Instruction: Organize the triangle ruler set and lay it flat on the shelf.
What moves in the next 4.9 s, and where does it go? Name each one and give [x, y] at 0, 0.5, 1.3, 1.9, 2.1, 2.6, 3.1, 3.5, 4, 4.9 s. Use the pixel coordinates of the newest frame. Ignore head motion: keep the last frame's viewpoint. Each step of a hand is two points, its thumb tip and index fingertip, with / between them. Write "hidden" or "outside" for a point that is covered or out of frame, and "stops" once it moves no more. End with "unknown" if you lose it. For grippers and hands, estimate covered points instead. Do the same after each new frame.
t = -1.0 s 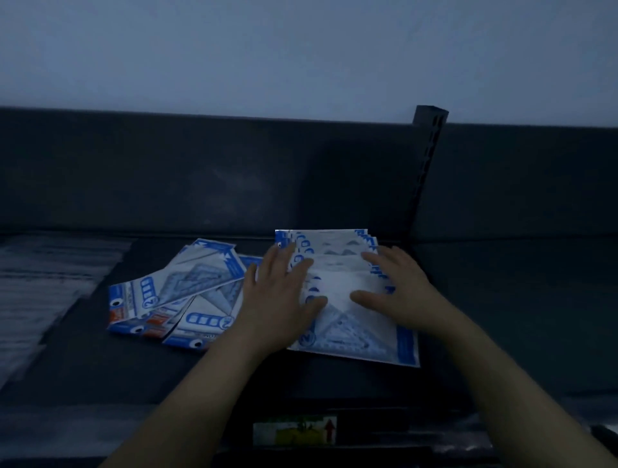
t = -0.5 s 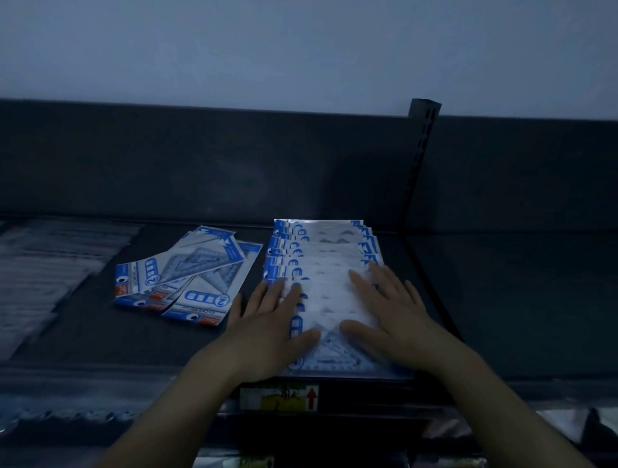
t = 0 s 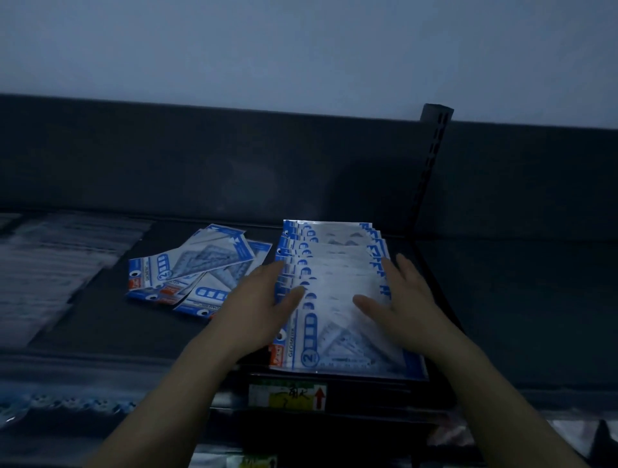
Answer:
blue-white triangle ruler pack: [191, 261] [208, 256] [181, 257] [146, 251] [119, 263] [74, 267] [55, 258] [121, 264] [77, 280] [83, 290]
blue-white triangle ruler pack: [220, 287] [220, 287] [220, 287] [219, 274] [202, 295] [173, 313] [173, 308] [163, 247] [85, 243] [101, 253]
blue-white triangle ruler pack: [180, 285] [180, 285] [180, 285] [180, 285] [180, 285] [180, 285] [180, 285] [181, 271] [182, 255] [170, 242]
left hand: [304, 285]/[291, 260] [184, 262]/[165, 232] [155, 257]/[165, 226] [136, 235]/[139, 226] [110, 244]/[113, 236] [61, 248]/[64, 243] [42, 240]/[43, 234] [103, 244]/[114, 233] [72, 241]/[75, 222] [86, 247]/[87, 230]
right hand: [354, 294]/[384, 251] [242, 266]/[254, 232] [200, 255]/[208, 244] [218, 276]/[210, 283] [202, 293]/[196, 284] [175, 314]/[192, 271] [174, 322]/[185, 298] [151, 248]/[172, 239] [215, 271]/[198, 249] [186, 234]/[180, 238]

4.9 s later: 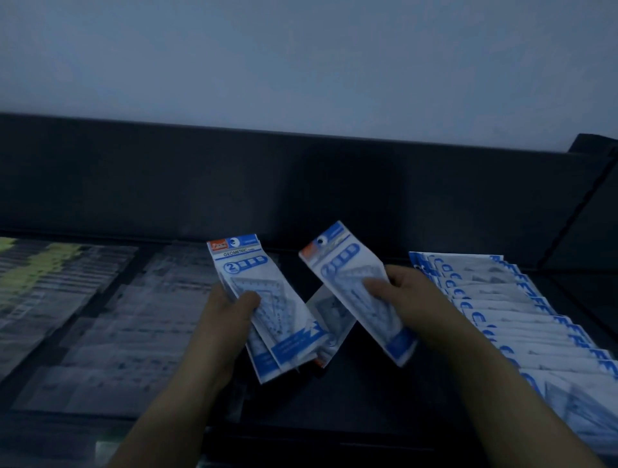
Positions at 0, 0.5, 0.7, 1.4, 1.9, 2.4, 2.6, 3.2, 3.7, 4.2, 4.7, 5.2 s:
overlapping row of blue-white triangle ruler packs: [512, 333] [512, 333] [512, 333] [512, 333] [512, 333] [512, 333] [512, 333] [512, 333] [551, 341] [538, 339] [509, 331] [524, 338]
blue-white triangle ruler pack: [256, 344] [238, 340] [213, 339] [301, 353] hidden hidden hidden hidden hidden hidden hidden hidden
blue-white triangle ruler pack: [267, 301] [252, 325] [227, 324] hidden hidden hidden hidden hidden hidden hidden hidden hidden
blue-white triangle ruler pack: [358, 292] [265, 297] [239, 293] hidden hidden hidden hidden hidden hidden hidden hidden hidden
blue-white triangle ruler pack: [330, 322] [334, 312] [328, 320] [322, 299] [353, 297] [367, 322] [429, 332] [550, 383] [550, 400] [531, 398] stops
left hand: [254, 295]/[258, 277] [252, 287]/[246, 267] [226, 281]/[218, 261] [313, 284]/[302, 272] [320, 287]/[265, 241] [323, 310]/[322, 294] [378, 325]/[383, 308] [524, 378]/[497, 345] [522, 361]/[493, 336] [510, 331]/[475, 293] [462, 291]/[449, 284] [508, 348]/[476, 307]
right hand: [363, 280]/[359, 286] [347, 300]/[328, 287] [347, 331]/[338, 296] [327, 298]/[326, 303] [386, 312]/[370, 292] [392, 336]/[404, 317] [467, 347]/[479, 320] [598, 382]/[595, 354] [613, 384]/[589, 326] [582, 350]/[572, 321] [561, 299]/[551, 288] [557, 357]/[547, 310]

